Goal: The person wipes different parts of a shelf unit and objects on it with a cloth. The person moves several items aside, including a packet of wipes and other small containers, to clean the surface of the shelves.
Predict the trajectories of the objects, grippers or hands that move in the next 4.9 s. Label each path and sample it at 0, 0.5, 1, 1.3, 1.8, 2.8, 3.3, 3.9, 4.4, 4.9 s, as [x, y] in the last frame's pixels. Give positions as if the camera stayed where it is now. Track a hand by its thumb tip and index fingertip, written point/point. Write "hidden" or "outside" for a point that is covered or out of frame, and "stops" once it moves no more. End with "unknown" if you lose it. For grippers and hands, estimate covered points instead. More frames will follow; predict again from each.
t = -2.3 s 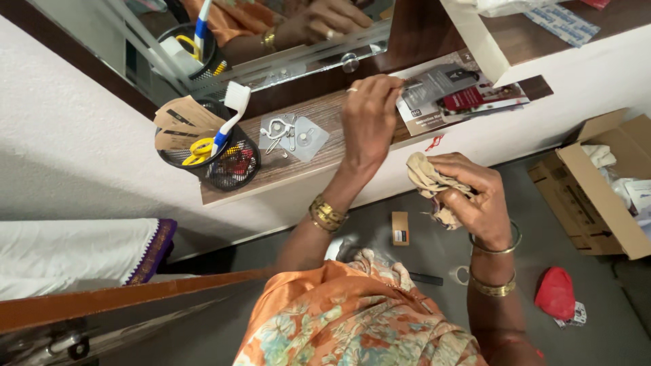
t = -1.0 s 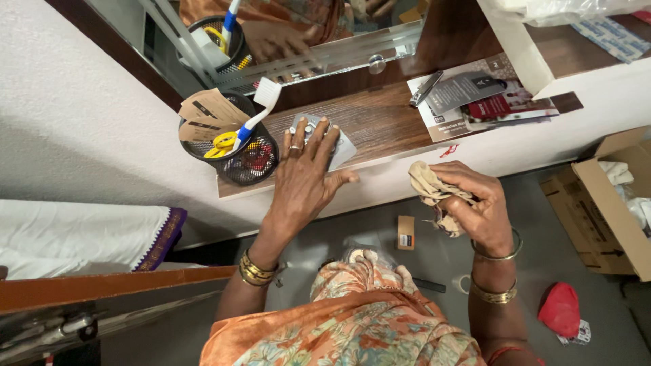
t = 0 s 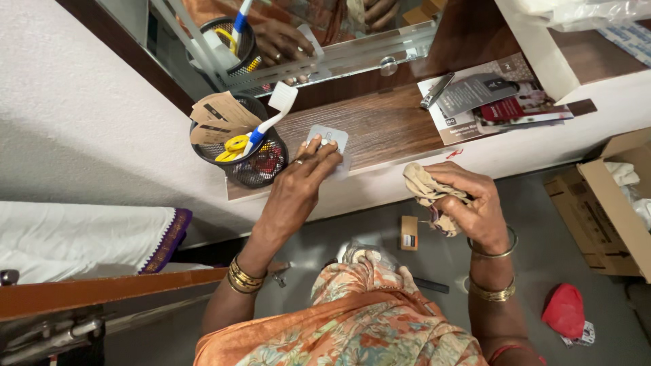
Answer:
beige patterned cloth: [430, 193] [433, 180] [379, 103] [338, 111] [363, 130] [347, 187] [359, 205] [450, 183] [449, 170] [450, 176]
clear adhesive hooks and pins: [328, 148] [327, 166] [319, 174] [308, 185] [305, 187] [315, 182] [368, 129] [367, 127] [367, 133] [372, 136]
left hand: [312, 175]/[336, 155] [317, 187]/[333, 168] [308, 194]/[320, 175] [297, 193]/[304, 177] [296, 194]/[300, 179] [305, 190]/[309, 176] [357, 142]/[369, 122] [374, 156]/[366, 124] [381, 165]/[375, 123] [378, 162]/[369, 107]
right hand: [443, 201]/[424, 177] [442, 187]/[425, 158] [383, 116]/[380, 95] [344, 128]/[337, 108] [370, 153]/[362, 131] [355, 185]/[339, 178] [378, 218]/[358, 199] [454, 177]/[457, 146] [462, 160]/[465, 133] [466, 166]/[467, 140]

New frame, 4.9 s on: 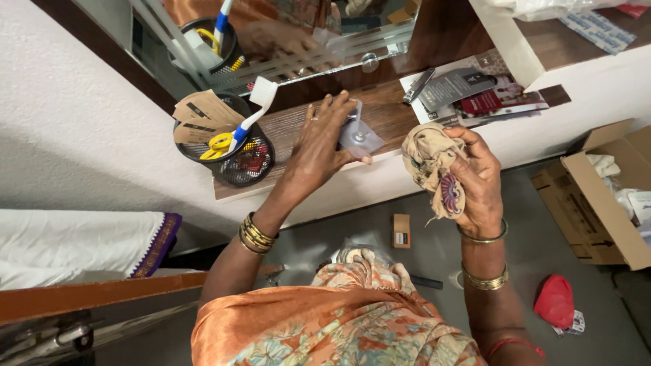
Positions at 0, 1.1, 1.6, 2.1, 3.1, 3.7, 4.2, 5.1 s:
beige patterned cloth: [434, 167] [394, 185] [299, 152] [276, 129] [234, 179] [236, 180] [261, 238] [254, 215]
clear adhesive hooks and pins: [357, 130] [331, 132] stops
black mesh holder with toothbrush and scissors: [226, 141] [226, 141] [219, 138] [139, 169] [124, 172] [108, 167] [255, 140] [291, 126]
small white clip: hidden hidden hidden hidden [187, 140] [187, 140] [187, 140] [209, 141]
left hand: [365, 156]/[353, 102] [268, 175]/[170, 162] [251, 167]/[148, 136] [180, 196]/[57, 171] [168, 196]/[52, 170] [169, 199]/[38, 170] [284, 181]/[209, 114] [216, 149]/[217, 136]
right hand: [448, 156]/[449, 131] [421, 193]/[396, 138] [303, 157]/[292, 114] [279, 130]/[278, 106] [256, 197]/[224, 182] [249, 203]/[216, 189] [274, 248]/[257, 228] [263, 223]/[244, 192]

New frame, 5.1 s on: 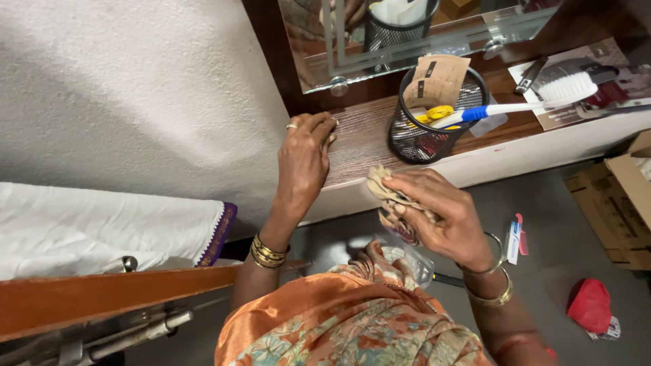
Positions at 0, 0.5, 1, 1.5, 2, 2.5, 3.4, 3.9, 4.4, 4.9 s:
beige patterned cloth: [395, 201] [352, 134] [331, 120] [304, 213] [405, 184] [379, 183] [303, 186] [242, 45] [237, 51] outside
small white clip: [334, 124] [321, 144] [279, 152] [305, 137] [348, 132] [334, 134] stops
left hand: [330, 134]/[331, 120] [320, 142]/[317, 136] [280, 146]/[276, 144] [306, 133]/[304, 127] [347, 131]/[346, 125] [350, 175]/[340, 142] [278, 179]/[281, 141] [258, 141]/[272, 111] [261, 135]/[273, 110] [271, 131]/[278, 111]
right hand: [400, 210]/[389, 177] [362, 156]/[355, 121] [341, 129]/[337, 109] [326, 210]/[301, 206] [427, 201]/[413, 183] [390, 182]/[396, 150] [305, 194]/[297, 151] [263, 73]/[241, 40] [256, 72]/[239, 44] outside

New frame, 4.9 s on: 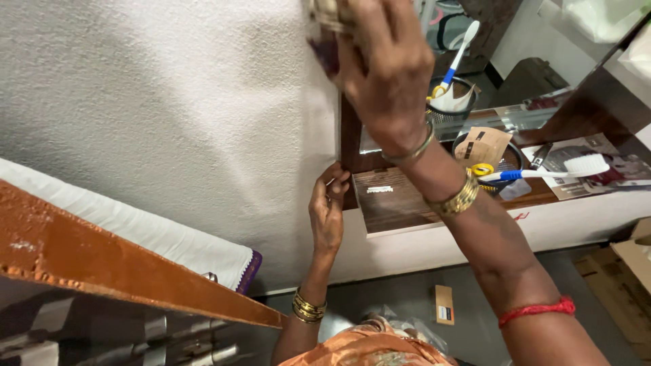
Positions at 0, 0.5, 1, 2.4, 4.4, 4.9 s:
beige patterned cloth: [328, 25] [323, 131] [330, 194] [495, 241] outside outside
black mesh holder with toothbrush and scissors: [484, 166] [484, 166] [484, 166] [440, 168] [416, 162] [416, 162]
left hand: [336, 181]/[338, 167] [327, 186]/[330, 170] [311, 209]/[303, 190] [455, 203]/[423, 169] outside unknown
right hand: [347, 32]/outside [331, 149]/[327, 131] [353, 218]/[335, 194] [502, 245]/[484, 195] outside outside

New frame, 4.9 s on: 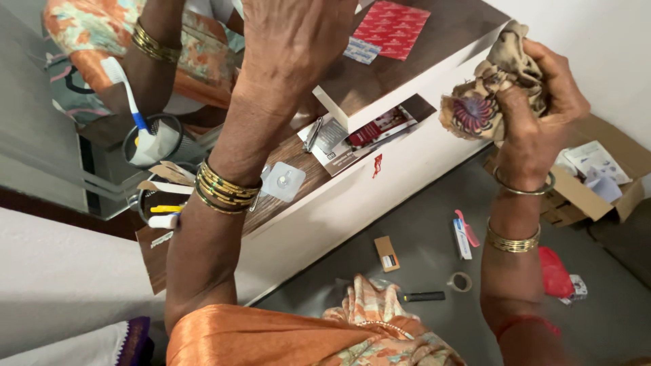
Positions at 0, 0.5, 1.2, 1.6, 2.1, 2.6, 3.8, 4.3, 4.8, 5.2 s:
beige patterned cloth: [493, 89] [516, 82] [541, 70] [543, 66] [555, 66] [545, 76] [626, 17] outside [388, 4] [337, 29]
green and clear plastic packet: hidden hidden outside outside outside outside [417, 2] [341, 51] [278, 109] [245, 103]
red and silver-blue pill strips: [384, 33] [384, 33] [384, 33] [416, 27] [431, 31] [429, 35] [390, 39] [314, 145] hidden hidden
right hand: [504, 81]/[521, 43] [520, 78]/[535, 38] [540, 65]/[551, 28] [539, 61]/[550, 26] [551, 62]/[561, 26] [544, 71]/[552, 37] [616, 22]/outside outside outside [319, 15]/[301, 21]

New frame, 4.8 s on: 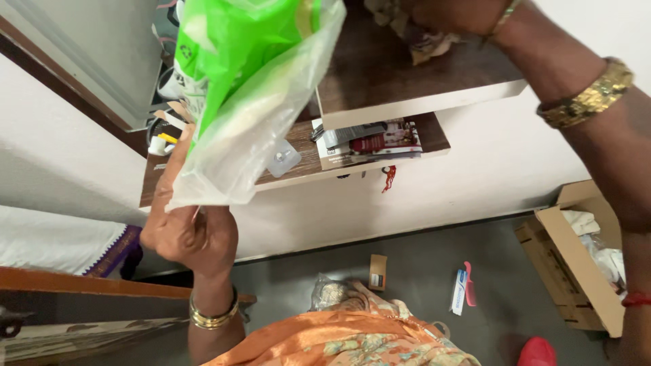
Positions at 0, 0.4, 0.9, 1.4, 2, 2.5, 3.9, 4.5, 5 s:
beige patterned cloth: [417, 28] [350, 36] [509, 156] [428, 49] [457, 44] [301, 42] [352, 122] [493, 108] hidden
green and clear plastic packet: [254, 86] [232, 72] [234, 65] [217, 76] [217, 87] [210, 72] [249, 68] [243, 72] [306, 52]
left hand: [213, 167]/[202, 148] [218, 154]/[198, 135] [223, 144]/[210, 136] [212, 157]/[197, 156] [203, 162]/[189, 155] [206, 151]/[187, 141] [234, 141]/[223, 141] [229, 148]/[217, 146] [270, 116]/[264, 107]
right hand: [396, 7]/[397, 11] [341, 19]/[325, 20] [517, 130]/[474, 141] [440, 1]/outside [465, 70]/[452, 54] [338, 65]/[298, 57] [380, 168]/[378, 158] [486, 121]/[504, 92] [337, 118]/[345, 96]

